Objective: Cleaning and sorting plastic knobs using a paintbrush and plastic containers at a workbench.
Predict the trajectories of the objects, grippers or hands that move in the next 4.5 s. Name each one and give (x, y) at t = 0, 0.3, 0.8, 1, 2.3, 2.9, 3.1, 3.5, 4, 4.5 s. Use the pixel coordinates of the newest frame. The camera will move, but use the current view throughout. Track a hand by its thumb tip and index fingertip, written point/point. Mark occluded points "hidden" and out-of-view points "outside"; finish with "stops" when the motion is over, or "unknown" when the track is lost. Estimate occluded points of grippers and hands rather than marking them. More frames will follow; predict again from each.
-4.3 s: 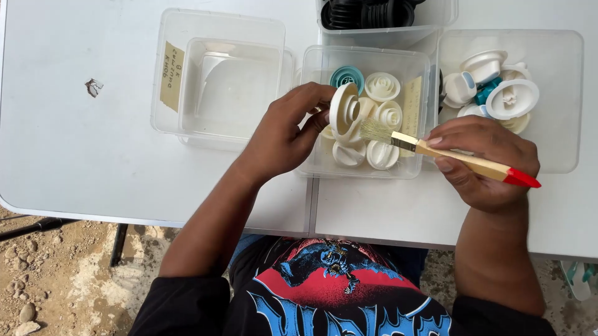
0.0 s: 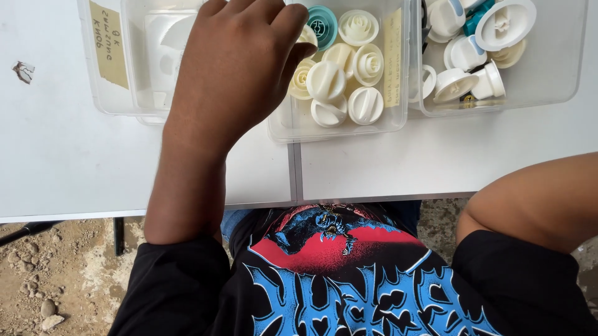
wooden paintbrush with red tip: hidden outside (532, 15) (597, 50) (437, 153) (404, 192) (395, 187) (427, 165) (410, 158) (401, 179)
cream round knob: (304, 39) (289, 42) stops
cream round knob: (508, 53) (508, 53) (498, 51) (503, 35) (314, 129) (363, 190) (350, 178) (312, 107) (318, 113) (325, 131)
left hand: (305, 48)/(286, 36) (279, 69)/(271, 56) (258, 119)/(258, 113) (254, 121)/(256, 116) (308, 122)/(312, 109) (346, 176)/(370, 183) (337, 158)/(360, 166) (304, 79)/(305, 107) (312, 87)/(317, 109) (318, 112)/(318, 128)

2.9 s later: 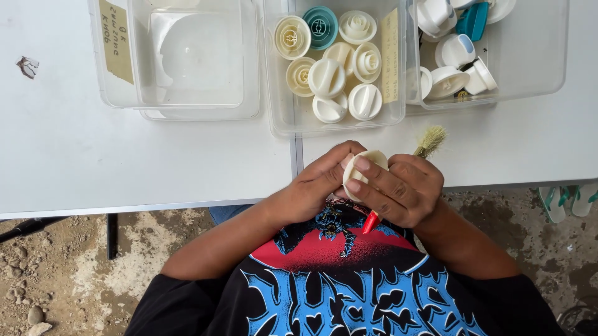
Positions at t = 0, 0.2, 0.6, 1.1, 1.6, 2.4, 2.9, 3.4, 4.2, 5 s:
wooden paintbrush with red tip: (404, 177) (395, 173) (425, 151) (409, 146) (400, 166) (415, 159) (418, 173) (401, 186) (402, 188) (420, 158)
cream round knob: (364, 174) (352, 163) (317, 90) (323, 95) (329, 114) (331, 125) (329, 120) (339, 125) (330, 116) (327, 114)
left hand: (347, 163)/(370, 172) (338, 146)/(360, 155) (308, 66)/(309, 95) (316, 74)/(319, 97) (321, 98)/(321, 116) (322, 105)/(326, 127) (319, 100)/(322, 126) (330, 105)/(328, 126) (322, 99)/(322, 122) (320, 100)/(321, 121)
right hand: (364, 183)/(344, 181) (348, 181)/(337, 175) (450, 176)/(411, 127) (417, 163)/(417, 135) (408, 174)/(401, 156) (440, 173)/(411, 154) (445, 181)/(410, 163) (430, 191)/(393, 171) (421, 200)/(394, 182) (451, 187)/(420, 161)

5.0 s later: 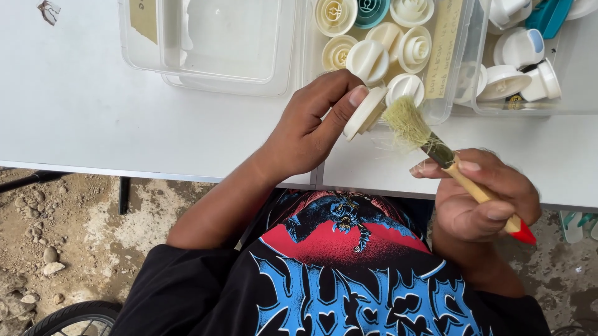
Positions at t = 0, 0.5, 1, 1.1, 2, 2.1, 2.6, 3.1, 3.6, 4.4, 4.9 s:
wooden paintbrush with red tip: (458, 172) (432, 190) (452, 163) (429, 164) (457, 152) (420, 184) (455, 161) (424, 184) (444, 165) (448, 151) (432, 173)
cream round knob: (366, 112) (361, 112) (360, 111) (362, 111) (357, 109) (348, 106) (359, 118) (358, 106) (357, 108) (360, 107) (351, 108)
left hand: (358, 93)/(353, 115) (350, 90)/(347, 113) (346, 89)/(344, 114) (348, 86)/(345, 111) (347, 82)/(351, 106) (341, 86)/(362, 91) (353, 88)/(357, 116) (351, 82)/(343, 108) (351, 85)/(343, 113) stops
right hand: (490, 211)/(456, 174) (476, 208)/(425, 175) (484, 191)/(459, 161) (455, 188)/(430, 165) (484, 184)/(454, 158) (450, 193)/(416, 172) (506, 171)/(459, 151) (451, 182)/(415, 169) (458, 168)/(428, 156) (457, 167)/(435, 150) (434, 180)/(412, 160)

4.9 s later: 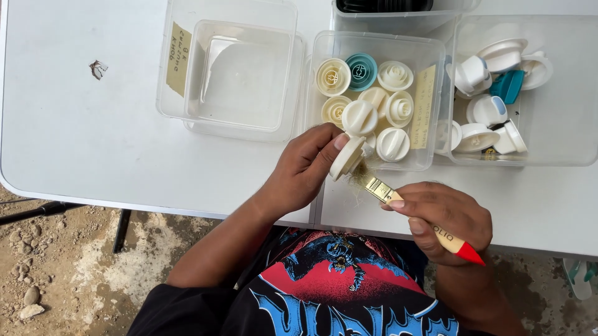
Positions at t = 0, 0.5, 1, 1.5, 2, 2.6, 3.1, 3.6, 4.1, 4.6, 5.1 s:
wooden paintbrush with red tip: (416, 215) (427, 225) (424, 223) (444, 218) outside (547, 112) (528, 87) (594, 101) (581, 125) (426, 207) (502, 210)
cream round knob: (348, 158) (351, 158) (352, 157) (360, 135) (336, 138) stops
black round knob: hidden hidden hidden hidden hidden (445, 94) (467, 101) (530, 76) (550, 96) (373, 182) (354, 157)
empty clear plastic container with tape label: (226, 63) (226, 63) (226, 63) (226, 63) (226, 63) (226, 63) (238, 73) (246, 82) (253, 90) (246, 90) (246, 90)
left hand: (343, 140)/(341, 163) (343, 138)/(340, 160) (344, 138)/(341, 162) (358, 125)/(344, 129) (326, 146)/(323, 147) (250, 121)/(247, 110) (243, 137)/(259, 145) (265, 148)/(281, 150) (305, 162)/(304, 156) (355, 176)/(375, 169) (338, 153)/(358, 150)
right hand: (418, 221)/(399, 203) (448, 228)/(419, 219) (451, 233)/(426, 215) (458, 226)/(432, 209) outside (497, 109)/(465, 94) (474, 95)/(489, 87) (569, 70)/(587, 91) (575, 71)/(579, 110) (397, 174)/(395, 168) (523, 239)/(505, 193)

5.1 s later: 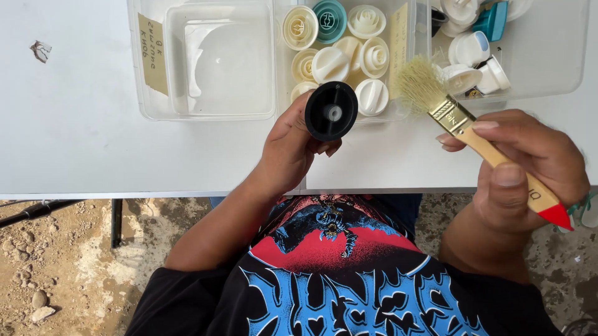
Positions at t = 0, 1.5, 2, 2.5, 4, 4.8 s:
wooden paintbrush with red tip: (484, 145) (491, 165) (499, 83) (505, 21) (495, 147) (440, 166)
black round knob: (331, 111) (335, 92) stops
black round knob: (436, 21) (436, 21) (436, 21) (436, 14) (344, 104) (354, 120)
left hand: (313, 109)/(335, 104) (342, 96)/(320, 92) (241, 83)/(248, 89) (246, 112)/(247, 121) (333, 111)/(336, 101) (340, 111)/(344, 106)
right hand: (506, 169)/(487, 127) (510, 155)/(476, 149) unknown

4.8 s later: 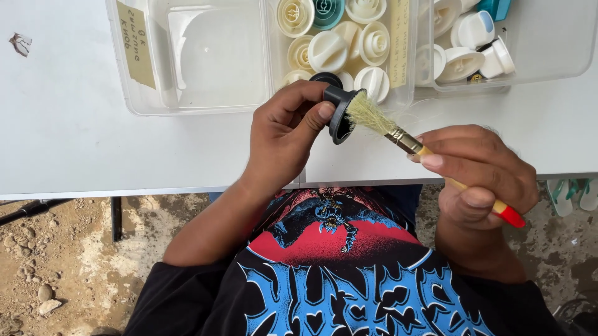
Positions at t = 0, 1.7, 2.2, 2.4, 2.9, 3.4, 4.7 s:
wooden paintbrush with red tip: (434, 161) hidden (593, 47) (529, 93) (402, 149) (397, 150) (437, 174)
black round knob: (344, 114) (291, 50) stops
teal knob with protruding stem: hidden outside (516, 0) (478, 58) (370, 128) (348, 110) (345, 117)
left hand: (329, 105)/(334, 98) (288, 94)/(288, 108) (289, 98)/(289, 110) (305, 103)/(306, 112) (348, 133)/(364, 109) (336, 116)/(349, 112) (330, 117)/(333, 124)
right hand: (476, 201)/(427, 163) outside outside/(590, 35) (511, 43)/(486, 33) (392, 118)/(377, 113) (391, 114)/(364, 119) (478, 202)/(438, 177)

